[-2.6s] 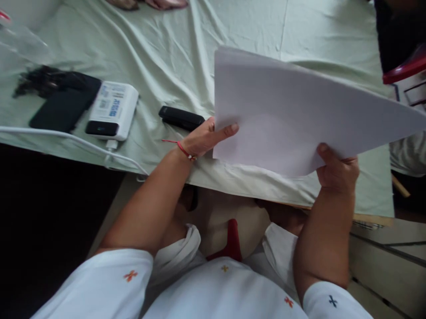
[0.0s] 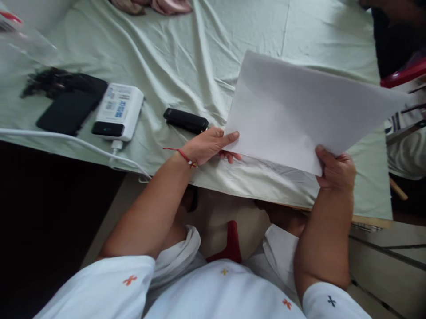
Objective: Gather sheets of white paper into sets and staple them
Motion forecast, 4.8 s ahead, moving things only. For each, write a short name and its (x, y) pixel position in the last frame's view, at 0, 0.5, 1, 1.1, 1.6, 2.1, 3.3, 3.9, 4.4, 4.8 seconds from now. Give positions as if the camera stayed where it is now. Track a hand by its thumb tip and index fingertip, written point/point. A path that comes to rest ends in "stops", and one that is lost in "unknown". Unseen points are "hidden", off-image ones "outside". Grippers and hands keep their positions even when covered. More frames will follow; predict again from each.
stack of white paper sheets: (296, 113) (296, 113) (303, 108) (304, 109) (300, 113) (298, 115) (280, 114) (265, 118) stops
left hand: (247, 133)/(238, 149) (244, 133)/(234, 151) (244, 138)/(230, 151) (245, 137)/(231, 149) (246, 139)/(235, 147) (243, 135)/(232, 149) (202, 122)/(204, 132) (198, 120)/(200, 112) (201, 126)/(205, 116) (204, 128)/(206, 120)
right hand: (316, 146)/(321, 145) (321, 144)/(326, 144) (326, 142)/(333, 141) (324, 143)/(331, 141) (323, 144)/(328, 141) (321, 144)/(328, 143) (306, 139)/(312, 141) (289, 138)/(295, 138) stops

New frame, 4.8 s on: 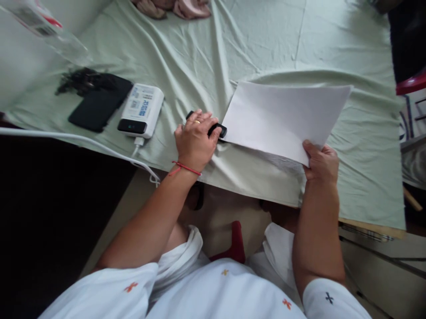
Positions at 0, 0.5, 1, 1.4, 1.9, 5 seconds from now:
stack of white paper sheets: (280, 121) (287, 121) (306, 129) (304, 137) (303, 132) (311, 153)
left hand: (220, 129)/(222, 121) (215, 121)/(212, 117) (250, 130)/(246, 131) (261, 142)/(246, 154) (260, 134)/(241, 151) (254, 158)/(249, 146)
right hand: (303, 141)/(308, 140) (311, 144)/(316, 144) (332, 155)/(337, 154) (335, 155)/(337, 152) (335, 151)/(336, 150) unknown

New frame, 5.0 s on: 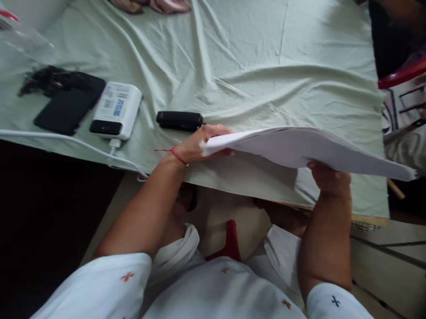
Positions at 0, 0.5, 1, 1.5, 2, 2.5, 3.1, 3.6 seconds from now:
stack of white paper sheets: (293, 147) (294, 144) (288, 124) (285, 123) (279, 124) (275, 123) (264, 124) (261, 121)
black stapler: (180, 121) (180, 121) (180, 121) (180, 121) (180, 121) (180, 121) (180, 121) (186, 126)

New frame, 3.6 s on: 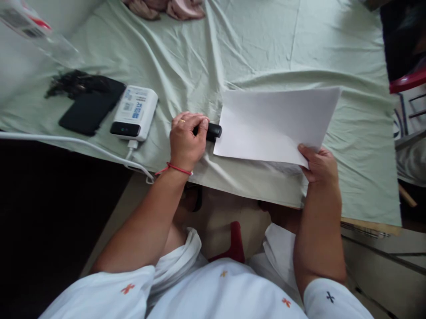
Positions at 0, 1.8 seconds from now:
stack of white paper sheets: (272, 125) (286, 127)
black stapler: (201, 129) (212, 136)

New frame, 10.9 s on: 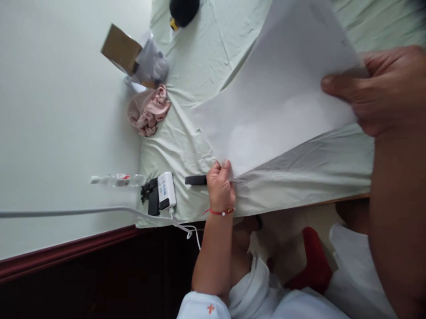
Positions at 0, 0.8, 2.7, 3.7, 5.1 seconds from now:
stack of white paper sheets: (280, 97) (289, 97) (284, 93) (266, 105) (268, 114)
left hand: (230, 155)/(227, 159) (242, 155)/(235, 158) (218, 155)/(225, 153) (224, 162)/(209, 150) (231, 158)/(224, 152)
right hand: (324, 86)/(326, 81) (342, 76)/(345, 85) unknown

